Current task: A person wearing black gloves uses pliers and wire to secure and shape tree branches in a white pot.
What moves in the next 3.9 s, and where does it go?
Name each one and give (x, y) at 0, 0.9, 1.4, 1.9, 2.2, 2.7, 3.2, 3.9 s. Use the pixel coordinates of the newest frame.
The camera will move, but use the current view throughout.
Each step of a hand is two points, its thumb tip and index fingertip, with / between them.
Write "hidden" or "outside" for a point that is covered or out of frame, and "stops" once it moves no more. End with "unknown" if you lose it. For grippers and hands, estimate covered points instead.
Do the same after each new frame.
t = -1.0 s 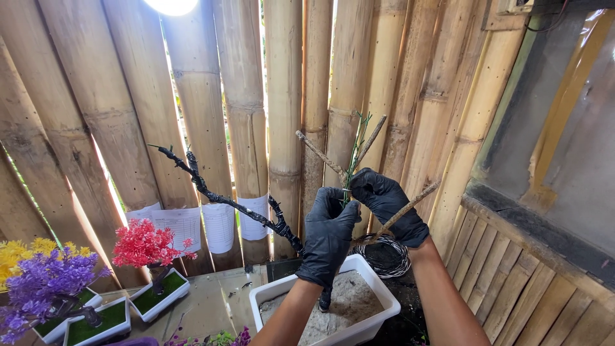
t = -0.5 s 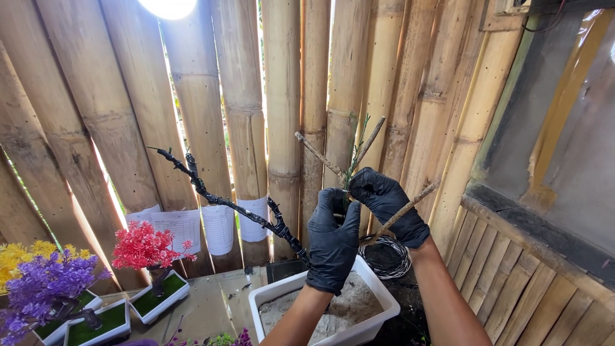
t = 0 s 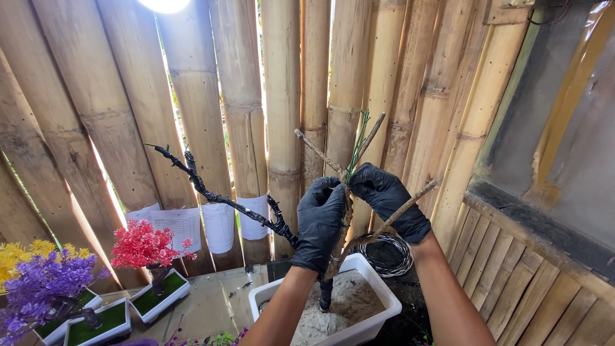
left hand: (345, 184)/(342, 181) (351, 185)/(346, 179) (352, 183)/(346, 178) (351, 187)/(351, 195) (349, 185)/(351, 193) (352, 186)/(356, 195) (359, 181)/(357, 194) (348, 187)/(347, 180)
right hand: (348, 189)/(350, 181) (346, 186)/(345, 187) (345, 183)/(346, 183) (352, 182)/(350, 182) (352, 182)/(350, 180) (349, 177)/(349, 178) (341, 187)/(342, 181) (341, 202)/(341, 197)

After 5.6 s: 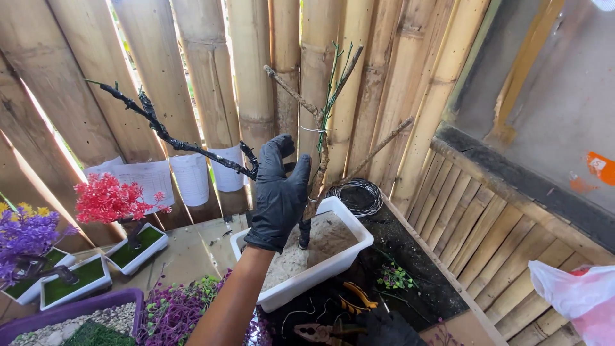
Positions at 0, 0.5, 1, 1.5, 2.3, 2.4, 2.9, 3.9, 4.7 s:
green-handled pliers: (336, 334) (393, 295) (435, 266) (385, 135) (374, 134) (375, 133) (376, 134) (390, 133) (424, 113)
short silver tie wire: (313, 130) (313, 130) (313, 130) (321, 133) (319, 132) (319, 133) (320, 133) (327, 135) (322, 132)
left hand: (306, 156)/(290, 138) (318, 171)/(306, 157) (322, 160)/(328, 137) (310, 135)/(320, 136) (314, 131)/(319, 136) (314, 130)/(319, 135) (316, 131)/(321, 137) (325, 133)/(330, 142) (322, 133)/(325, 136)

